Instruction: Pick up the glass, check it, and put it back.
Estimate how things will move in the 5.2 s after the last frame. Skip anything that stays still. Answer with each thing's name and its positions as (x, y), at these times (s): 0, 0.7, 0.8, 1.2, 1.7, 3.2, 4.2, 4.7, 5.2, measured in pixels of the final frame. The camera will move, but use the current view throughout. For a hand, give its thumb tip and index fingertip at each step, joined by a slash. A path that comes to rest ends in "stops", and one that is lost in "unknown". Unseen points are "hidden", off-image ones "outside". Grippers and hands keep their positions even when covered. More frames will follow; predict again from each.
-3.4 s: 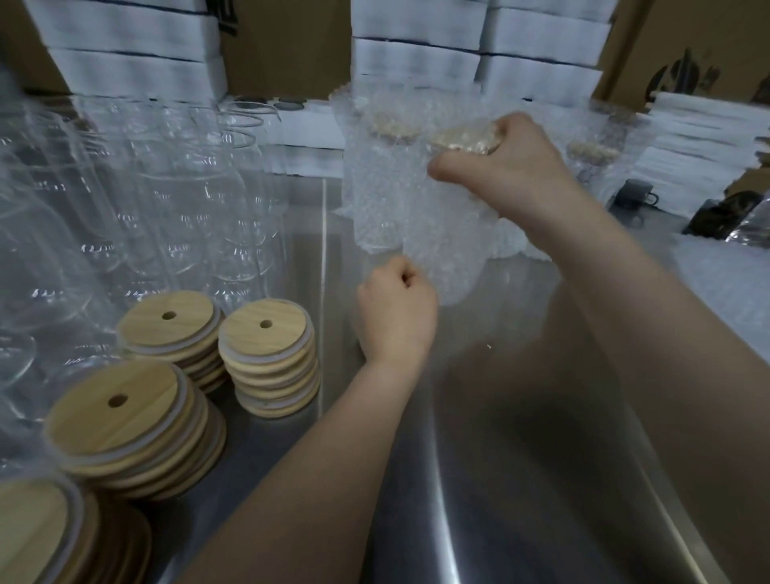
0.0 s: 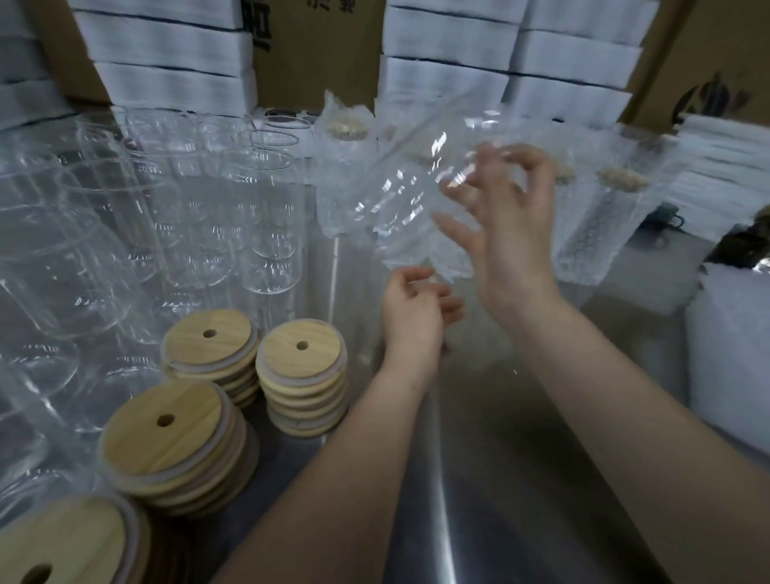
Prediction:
clear drinking glass: (431, 172) (486, 266) (484, 265) (461, 252) (464, 256) (464, 266) (474, 265) (492, 272) (489, 276)
left hand: (423, 296)/(431, 274) (508, 287)/(459, 242) (501, 285)/(451, 240) (444, 252)/(434, 243) (438, 251)/(431, 224) (483, 252)/(447, 244) (495, 262)/(446, 243) (478, 253)/(472, 263) (522, 283)/(466, 245)
right hand: (475, 147)/(494, 158) (519, 218)/(500, 228) (522, 218)/(496, 220) (498, 234)/(444, 243) (481, 237)/(472, 240) (510, 219)/(471, 214) (535, 214)/(487, 206) (561, 212)/(490, 216) (544, 215)/(502, 208)

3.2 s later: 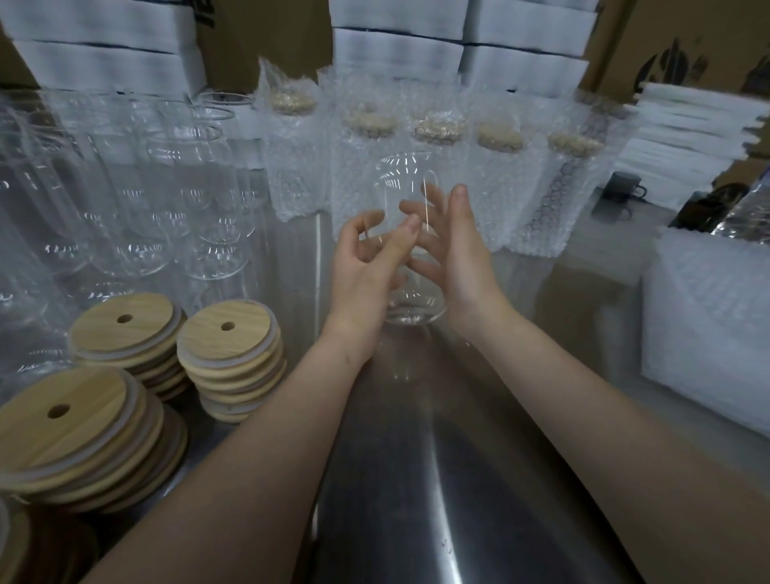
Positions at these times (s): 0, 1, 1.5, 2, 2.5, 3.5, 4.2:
clear drinking glass: (410, 238) (421, 237) (438, 243) (436, 248) (444, 249) (444, 249) (436, 252)
left hand: (423, 221)/(393, 216) (438, 231)/(392, 216) (416, 221)/(415, 234) (462, 250)/(411, 216) (437, 238)/(435, 239) (438, 239)/(440, 241) (455, 240)/(425, 220)
right hand: (453, 187)/(416, 184) (478, 180)/(433, 176) (506, 178)/(437, 186) (488, 181)/(449, 177) (506, 177)/(438, 191) (504, 179)/(439, 191) (486, 175)/(440, 178)

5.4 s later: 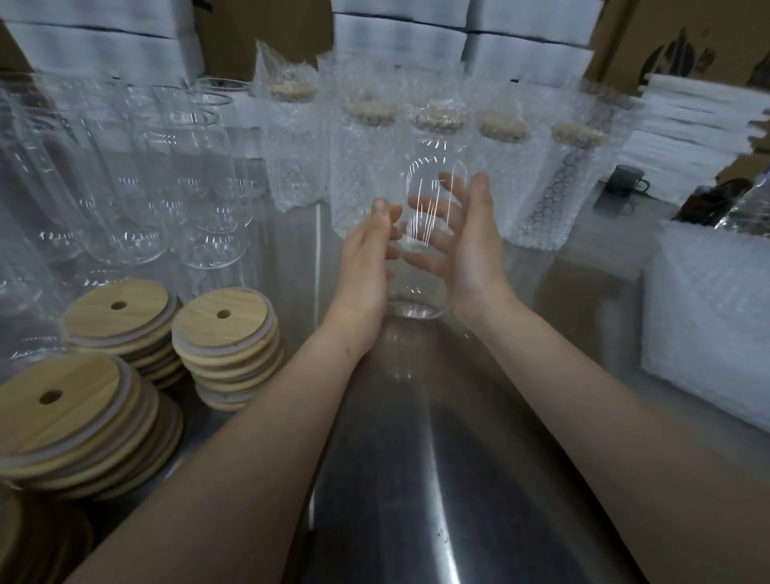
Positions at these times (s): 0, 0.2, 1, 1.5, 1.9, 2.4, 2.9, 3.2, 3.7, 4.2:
clear drinking glass: (425, 234) (414, 235) (425, 234) (414, 210) (420, 210) (411, 219) (409, 209) (424, 246) (439, 258) (450, 259)
left hand: (382, 196)/(414, 209) (431, 218)/(401, 207) (460, 232)/(408, 186) (451, 249)/(382, 181) (445, 252)/(384, 167) (420, 264)/(387, 169) (448, 250)/(377, 168) (454, 243)/(408, 207) (452, 229)/(460, 245) (460, 231)/(473, 243)
right hand: (473, 176)/(430, 175) (458, 174)/(429, 168) (473, 160)/(424, 160) (463, 155)/(418, 151) (474, 153)/(433, 155) (436, 178)/(438, 170) (412, 202)/(426, 142) (434, 178)/(425, 163) (483, 177)/(411, 193) (492, 175)/(415, 193)

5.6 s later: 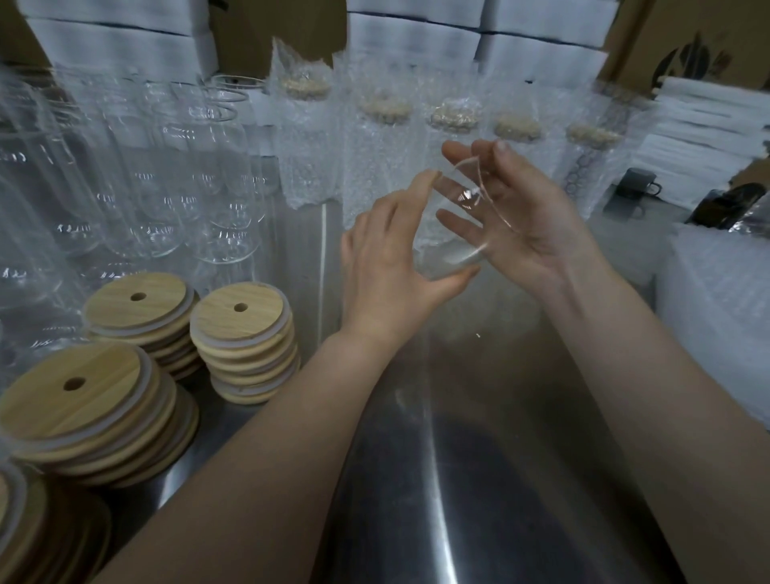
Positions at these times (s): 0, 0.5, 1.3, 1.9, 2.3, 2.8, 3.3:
clear drinking glass: (448, 219) (442, 218) (393, 227) (396, 225) (392, 228) (385, 234) (393, 234)
left hand: (479, 262)/(428, 175) (469, 263)/(413, 173) (380, 174)/(416, 187) (370, 180)/(404, 213) (354, 180)/(410, 216) (339, 190)/(412, 216) (354, 186)/(418, 216)
right hand: (484, 143)/(470, 153) (455, 192)/(459, 139) (422, 214)/(416, 170) (373, 250)/(401, 184) (415, 203)/(401, 166) (404, 268)/(397, 187) (366, 279)/(411, 196)

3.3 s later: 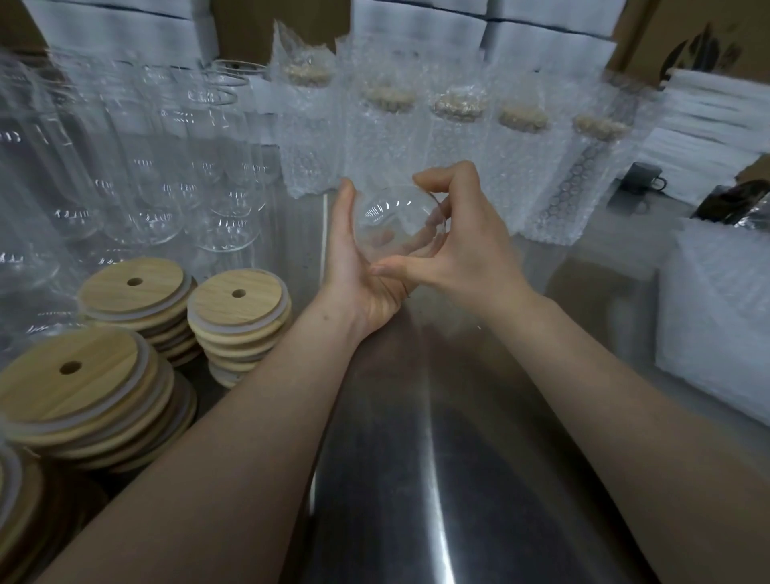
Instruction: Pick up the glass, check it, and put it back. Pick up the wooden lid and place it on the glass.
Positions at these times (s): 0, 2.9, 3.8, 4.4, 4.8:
clear drinking glass: (395, 223) (363, 211) (353, 195) stops
round wooden lid with hole: (238, 297) (431, 202) (445, 246) stops
left hand: (355, 174)/(420, 206) (396, 199)/(310, 170) (397, 212)/(305, 175) (397, 210)/(308, 176) (398, 210)/(313, 176)
right hand: (367, 267)/(413, 184) (454, 182)/(412, 194) (426, 218)/(437, 218) (436, 249)/(444, 218) (416, 244)/(449, 219)

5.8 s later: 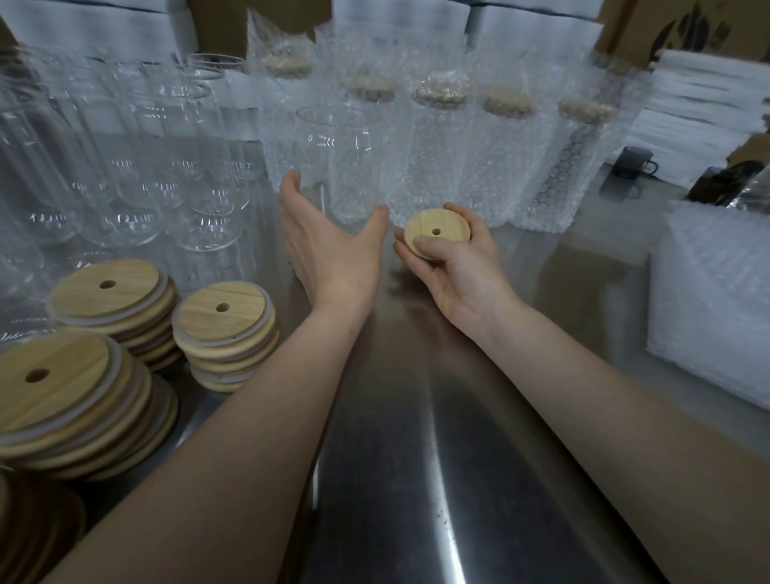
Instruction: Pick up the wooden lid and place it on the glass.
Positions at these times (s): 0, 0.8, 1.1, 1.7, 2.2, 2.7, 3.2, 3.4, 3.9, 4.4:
clear drinking glass: (336, 187) (336, 186) (337, 187) (339, 187) (338, 187) (338, 186) (339, 187) (339, 187) (346, 194) (405, 201)
round wooden lid with hole: (437, 234) (436, 237) (435, 229) (434, 222) (442, 228) (433, 228) (439, 230) (439, 233) (448, 217) (498, 174)
left hand: (382, 201)/(296, 172) (383, 203)/(297, 171) (383, 202)/(295, 172) (385, 203)/(299, 170) (386, 202)/(300, 171) (384, 204)/(299, 171) (385, 204)/(299, 171) (386, 204)/(298, 171) (387, 211)/(299, 162) (390, 245)/(376, 142)
right hand: (411, 247)/(435, 206) (455, 218)/(435, 212) (427, 268)/(445, 191) (452, 192)/(412, 212) (426, 197)/(428, 211) (441, 219)/(417, 215) (412, 218)/(436, 202) (429, 203)/(434, 204) (472, 191)/(445, 184) (491, 165)/(505, 126)

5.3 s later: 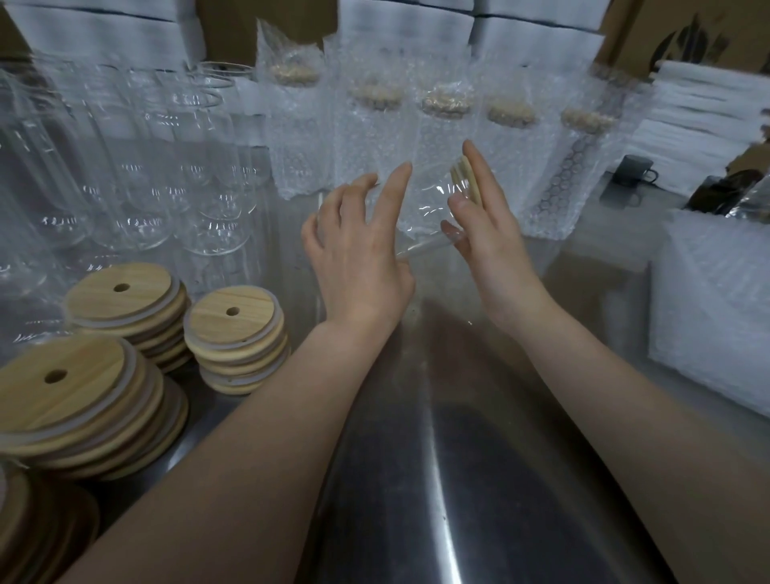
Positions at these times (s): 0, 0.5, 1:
clear drinking glass: (409, 211) (382, 195) hidden
round wooden lid with hole: (467, 184) (408, 127) hidden
left hand: (388, 259)/(396, 161) (410, 223)/(331, 151) unknown
right hand: (451, 195)/(465, 143) (496, 183)/(490, 154) unknown

